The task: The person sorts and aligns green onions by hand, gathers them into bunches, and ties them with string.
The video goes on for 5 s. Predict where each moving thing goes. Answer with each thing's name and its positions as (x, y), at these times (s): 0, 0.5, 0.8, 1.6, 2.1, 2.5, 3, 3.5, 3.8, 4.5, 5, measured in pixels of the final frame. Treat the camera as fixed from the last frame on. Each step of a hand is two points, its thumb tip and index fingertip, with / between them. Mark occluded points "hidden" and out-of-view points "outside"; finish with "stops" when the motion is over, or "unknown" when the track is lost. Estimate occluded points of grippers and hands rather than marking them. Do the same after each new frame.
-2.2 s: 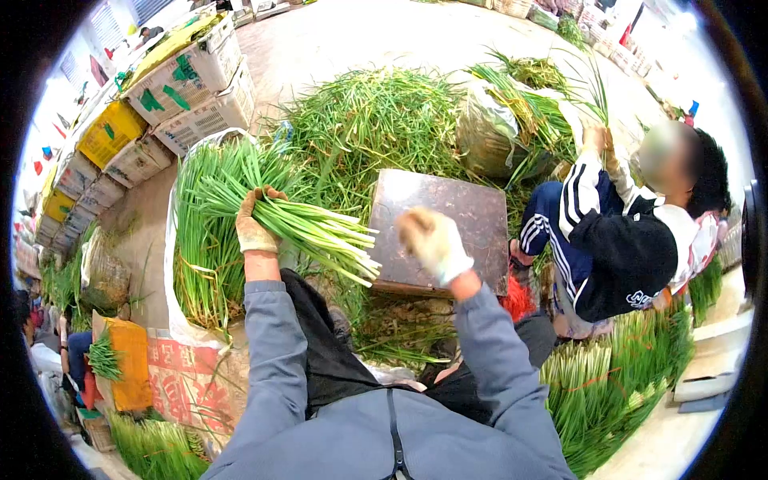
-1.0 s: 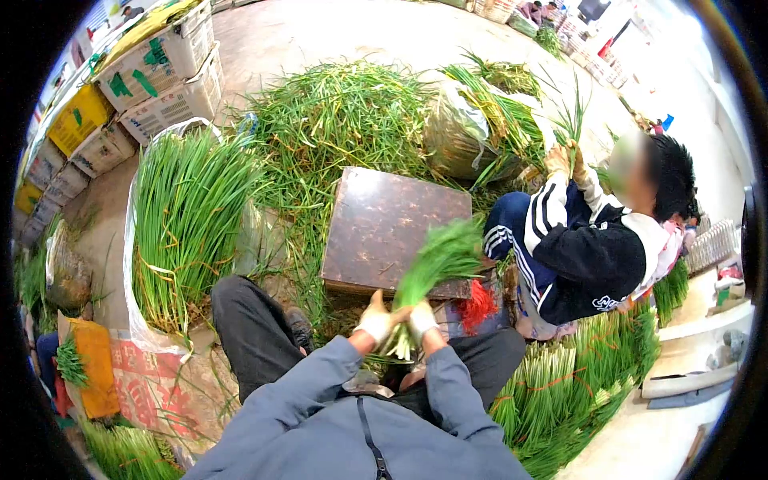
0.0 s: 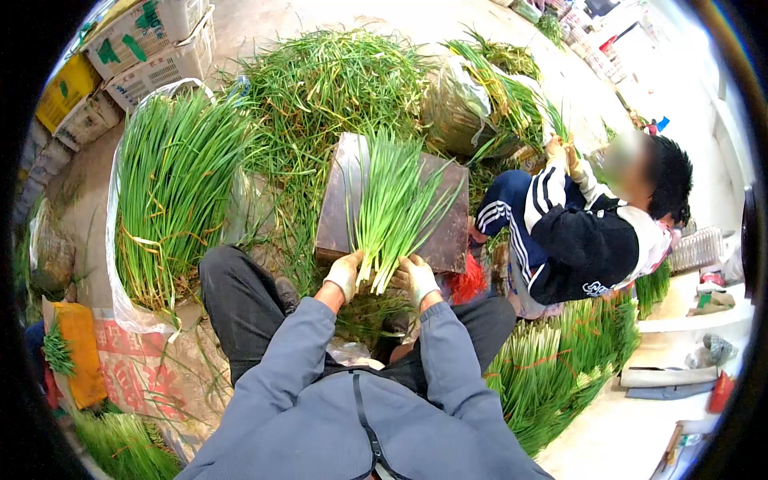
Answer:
left hand: (361, 251)/(374, 254) (369, 268)/(375, 263) (364, 263)/(370, 260) (361, 256)/(369, 259) (354, 253)/(362, 255) (368, 264)/(371, 264) (377, 271)/(380, 268) (367, 275)/(372, 270) (374, 274)/(374, 266) (372, 268)/(377, 267) (366, 262)/(375, 266)
right hand: (400, 256)/(401, 254) (372, 258)/(379, 247) (423, 223)/(422, 221) (391, 236)/(392, 233) (381, 306)/(382, 297) (383, 271)/(386, 270) (384, 273)/(387, 271) (401, 288)/(409, 284) (399, 268)/(399, 271) (402, 266)/(401, 268) (389, 269)/(388, 272)

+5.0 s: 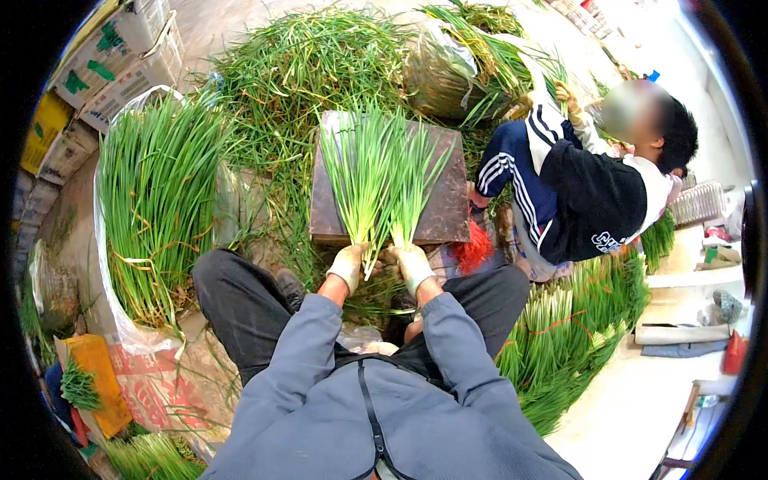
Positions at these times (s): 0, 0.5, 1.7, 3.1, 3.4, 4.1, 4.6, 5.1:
trimmed green onion bunch: (378, 186) (377, 187) (377, 180) (402, 198) (402, 198) (400, 96) (432, 205) (299, 155)
left hand: (365, 243)/(375, 245) (364, 245)/(371, 246) (377, 251)/(380, 249) (350, 247)/(354, 250) (350, 262)/(339, 250) (407, 189)/(378, 144) (397, 182)/(388, 154) (339, 176)/(321, 147)
right hand: (389, 247)/(389, 250) (380, 262)/(380, 264) (377, 240)/(381, 240) (386, 250)/(385, 244) (379, 257)/(379, 252) (395, 207)/(420, 150) (371, 190)/(389, 149) (505, 271)/(508, 264)

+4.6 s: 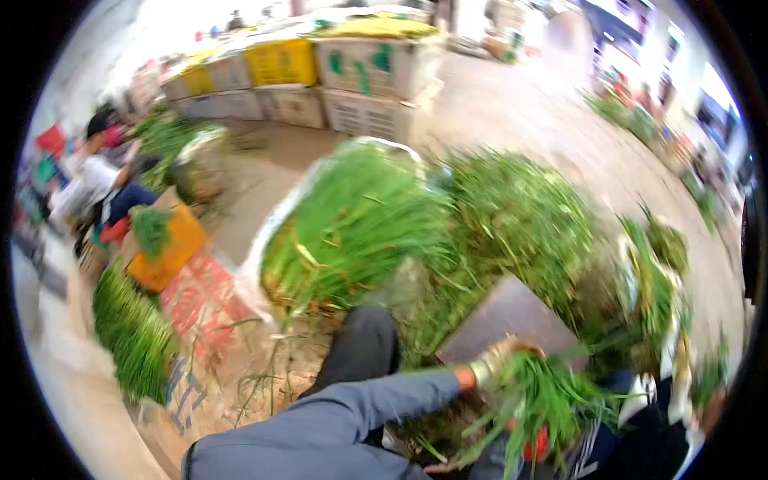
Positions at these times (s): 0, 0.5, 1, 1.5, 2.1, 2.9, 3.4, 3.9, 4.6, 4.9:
trimmed green onion bunch: (534, 402) (552, 376) (549, 398) (538, 376) (464, 311) (443, 316) (565, 348) (528, 364) (395, 384) (395, 384)
red string: hidden hidden (514, 454) (518, 431) (522, 390) (496, 361) stops
large bundle of untrimmed green onions: (342, 228) (342, 228) (342, 228) (342, 228) (342, 228) (342, 228) (342, 228) (327, 239) (316, 224) (314, 218)
left hand: (525, 371)/(535, 346) (497, 343)/(500, 313) (478, 349)/(482, 319) (467, 339)/(469, 309) (457, 338)/(461, 314) (436, 302)/(439, 275) (535, 388)/(544, 365) (301, 285)/(277, 255) (271, 261)/(262, 245) (287, 286)/(286, 267)
right hand: (506, 365)/(538, 344) (538, 478)/(544, 474) (528, 463)/(525, 463) outside (504, 366)/(513, 358) (443, 459)/(449, 449) (497, 399)/(535, 385) (489, 373)/(522, 358) (282, 280)/(297, 279) (276, 257)/(283, 263)

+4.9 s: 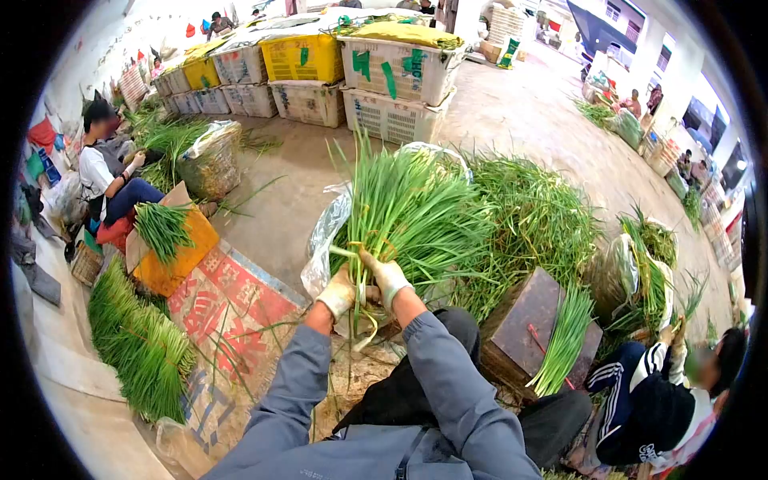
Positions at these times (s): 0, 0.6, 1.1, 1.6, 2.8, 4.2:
large bundle of untrimmed green onions: (384, 216) (379, 225) (367, 228) (365, 223) (347, 231) (347, 231)
untrimmed green onion bunch: hidden hidden hidden (422, 206) (588, 251) (525, 273)
left hand: (372, 284)/(363, 264) (353, 267)/(348, 254) (373, 269)/(369, 259) (353, 269)/(333, 255) (447, 265)/(447, 264) (422, 178)/(424, 186)
right hand: (362, 255)/(363, 260) (365, 260)/(375, 244) (375, 266)/(375, 264) (436, 229)/(436, 228) (593, 298)/(581, 284) (548, 337)/(540, 322)

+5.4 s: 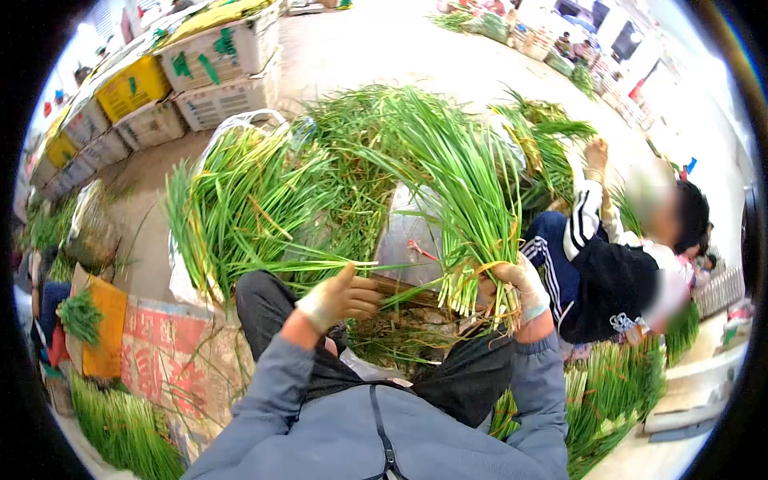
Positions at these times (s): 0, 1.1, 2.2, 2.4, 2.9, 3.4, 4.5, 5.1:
untrimmed green onion bunch: (474, 210) (462, 207) (387, 242) (382, 246) (356, 241) (339, 232) (297, 207) (287, 215)
left hand: (348, 260)/(367, 277) (420, 248)/(425, 256) (363, 271)/(376, 265) (366, 282)/(374, 276) (320, 241)/(348, 233) (346, 225)/(345, 218) (296, 192)/(301, 181) (260, 178)/(269, 167)
right hand: (500, 268)/(484, 253) (491, 281)/(470, 248) (389, 267)/(384, 263) (378, 281)/(376, 270) (382, 319)/(386, 281) (376, 317)/(390, 275) (398, 345)/(402, 339) (376, 286)/(371, 280)

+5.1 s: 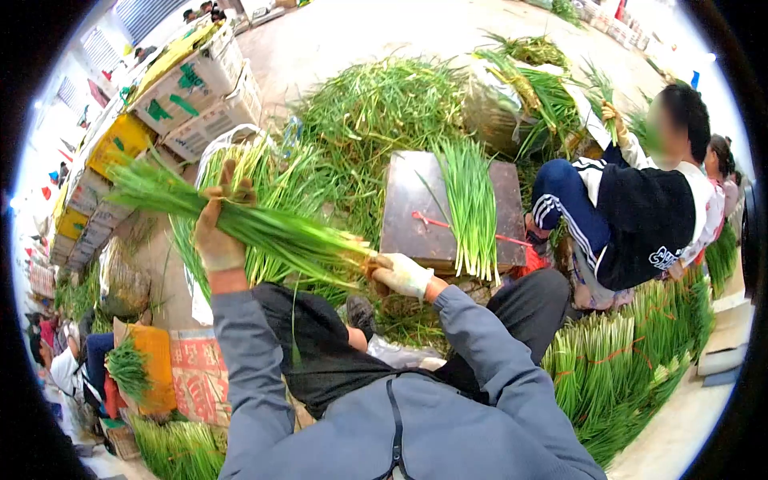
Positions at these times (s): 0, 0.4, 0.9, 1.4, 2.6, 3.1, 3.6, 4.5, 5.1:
untrimmed green onion bunch: (258, 226) (237, 217) (222, 212) (263, 188) (225, 213) (206, 241) (241, 263) (267, 286) (251, 283)
left hand: (215, 202)/(221, 189) (187, 198)/(193, 186) (158, 197)/(165, 184) (178, 187)/(186, 176) (155, 242)/(162, 229) (144, 267)/(153, 253) (170, 268)/(177, 254) (205, 274)/(210, 271) (191, 271)/(199, 271)
right hand: (374, 271)/(370, 266) (400, 254)/(401, 244) (384, 253)/(384, 250) (280, 259)/(288, 224) (368, 195)/(369, 189) (459, 143)/(457, 143) (342, 206)/(344, 186) (323, 299)/(316, 285) (402, 300)/(399, 290)

